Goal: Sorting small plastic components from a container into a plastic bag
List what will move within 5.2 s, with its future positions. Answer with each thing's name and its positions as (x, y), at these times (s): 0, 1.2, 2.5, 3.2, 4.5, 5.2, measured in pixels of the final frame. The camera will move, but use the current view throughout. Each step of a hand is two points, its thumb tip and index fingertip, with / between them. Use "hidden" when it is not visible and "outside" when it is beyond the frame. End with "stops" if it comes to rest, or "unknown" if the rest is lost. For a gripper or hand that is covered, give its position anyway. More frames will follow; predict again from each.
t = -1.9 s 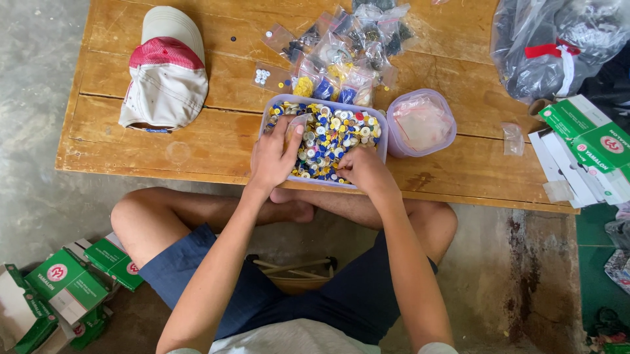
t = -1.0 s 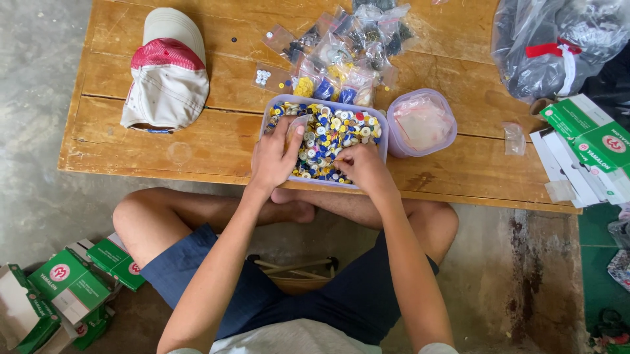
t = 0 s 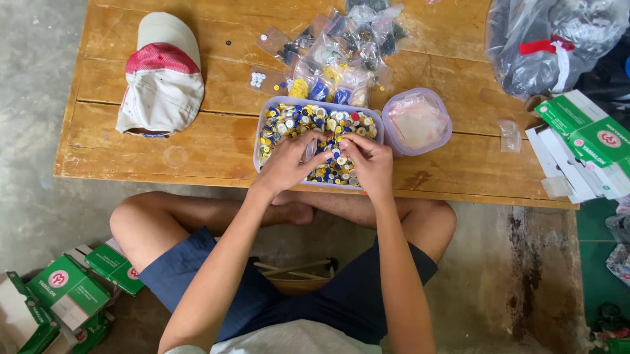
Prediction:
small clear plastic bag: (311, 149) (315, 158) (312, 149) (308, 135) (313, 143) (312, 143)
left hand: (329, 154)/(324, 141) (330, 168)/(328, 159) (323, 165)/(318, 151) (321, 144)/(307, 122) (327, 154)/(322, 134) (314, 152)/(321, 132)
right hand: (343, 142)/(342, 137) (329, 155)/(323, 148) (331, 155)/(319, 134) (340, 173)/(338, 168) (317, 169)/(324, 171) (325, 151)/(323, 143)

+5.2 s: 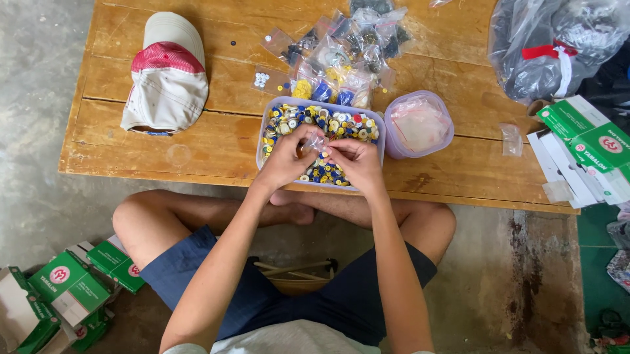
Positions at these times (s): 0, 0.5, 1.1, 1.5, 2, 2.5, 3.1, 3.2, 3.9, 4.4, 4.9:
small clear plastic bag: (314, 144) (310, 140) (309, 142) (310, 142) (306, 134) (308, 138) (319, 147) (318, 148) (315, 140) (306, 129) (309, 132)
left hand: (317, 152)/(324, 132) (314, 143)/(322, 129) (314, 144)/(324, 131) (316, 145)/(324, 130) (307, 142)/(314, 124) (313, 143)/(317, 124) (325, 156)/(329, 134) (326, 159)/(330, 139) (325, 150)/(315, 125) (312, 129)/(316, 125) (313, 132)/(322, 127)
right hand: (327, 152)/(325, 144) (323, 157)/(322, 144) (320, 161)/(321, 146) (321, 161)/(321, 149) (323, 170)/(323, 161) (319, 175)/(318, 167) (340, 145)/(337, 138) (337, 146)/(334, 139) (347, 147)/(344, 141) (345, 176)/(344, 168) (334, 158)/(331, 153)

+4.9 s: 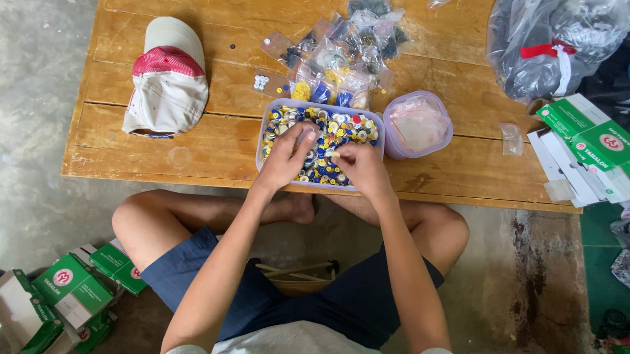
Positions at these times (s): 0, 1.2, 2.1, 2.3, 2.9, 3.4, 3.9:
small clear plastic bag: (307, 133) (318, 150) (323, 153) (324, 154) (319, 159) (318, 158) (315, 156)
left hand: (311, 133)/(320, 128) (327, 161)/(332, 155) (329, 158)/(330, 164) (331, 161)/(338, 159) (332, 175)/(337, 156) (330, 168)/(334, 161) (330, 164)/(332, 163)
right hand: (332, 159)/(329, 154) (336, 149)/(338, 140) (335, 151)/(340, 145) (333, 153)/(338, 146) (330, 158)/(335, 152) (332, 160)/(337, 153) (331, 158)/(329, 149)

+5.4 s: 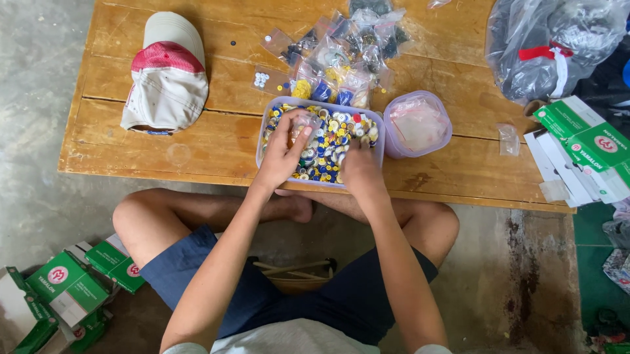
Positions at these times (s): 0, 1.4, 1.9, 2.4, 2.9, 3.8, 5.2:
small clear plastic bag: (305, 125) (296, 116) (293, 121) (302, 128) (306, 132) (308, 135) (312, 138)
left hand: (308, 129)/(308, 112) (292, 116)/(297, 131) (307, 136)/(295, 127) (302, 145)/(297, 132) (312, 153)/(302, 132) (312, 155)/(308, 132) (311, 152)/(310, 139)
right hand: (347, 161)/(352, 147) (335, 152)/(335, 144) (317, 144)/(317, 139) (328, 145)/(325, 138) (324, 147)/(326, 139) (324, 143)/(329, 145) (320, 150)/(317, 146)

